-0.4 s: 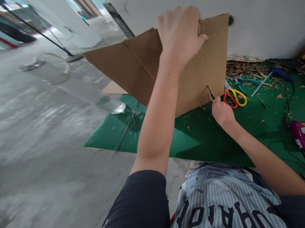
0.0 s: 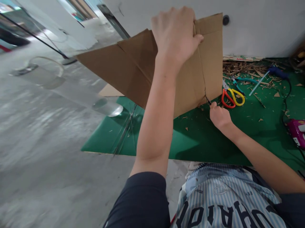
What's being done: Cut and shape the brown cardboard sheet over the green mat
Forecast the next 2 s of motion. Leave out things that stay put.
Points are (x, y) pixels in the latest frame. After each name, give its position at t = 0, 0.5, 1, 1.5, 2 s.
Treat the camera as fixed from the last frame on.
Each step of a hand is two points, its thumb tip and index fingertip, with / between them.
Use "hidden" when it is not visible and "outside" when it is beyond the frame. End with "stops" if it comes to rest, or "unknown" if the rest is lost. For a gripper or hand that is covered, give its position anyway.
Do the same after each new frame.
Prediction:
large brown cardboard sheet: (156, 63) (157, 66) (158, 70) (161, 68) hidden
black-handled cutting knife: (210, 103) (211, 101) (213, 99) (216, 74) (202, 65)
left hand: (201, 37)/(196, 30) (198, 40)/(184, 23) (171, 46)/(161, 29) (182, 43)/(174, 30) unknown

